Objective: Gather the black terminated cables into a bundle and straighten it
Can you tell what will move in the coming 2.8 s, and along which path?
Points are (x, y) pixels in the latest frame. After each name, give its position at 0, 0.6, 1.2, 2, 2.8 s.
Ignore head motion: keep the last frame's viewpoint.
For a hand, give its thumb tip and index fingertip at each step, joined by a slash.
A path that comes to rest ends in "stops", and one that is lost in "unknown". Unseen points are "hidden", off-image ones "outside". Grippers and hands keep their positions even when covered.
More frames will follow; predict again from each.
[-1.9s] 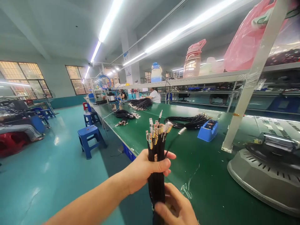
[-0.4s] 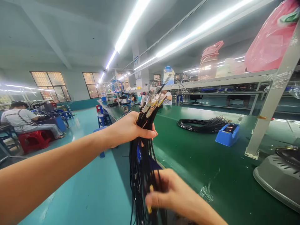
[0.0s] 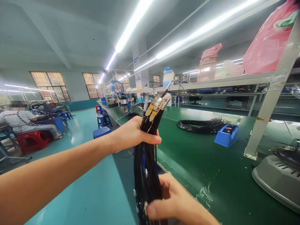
bundle of black terminated cables: (147, 162) (153, 158) (148, 158) (157, 131) (150, 141)
left hand: (162, 140)/(158, 140) (164, 129)/(160, 132) (157, 113)/(153, 116) (171, 85)/(169, 89) (170, 73)/(167, 74)
right hand: (146, 186)/(149, 192) (159, 170)/(161, 168) (161, 203)/(160, 196) (160, 188)/(157, 177) (155, 222)/(153, 215)

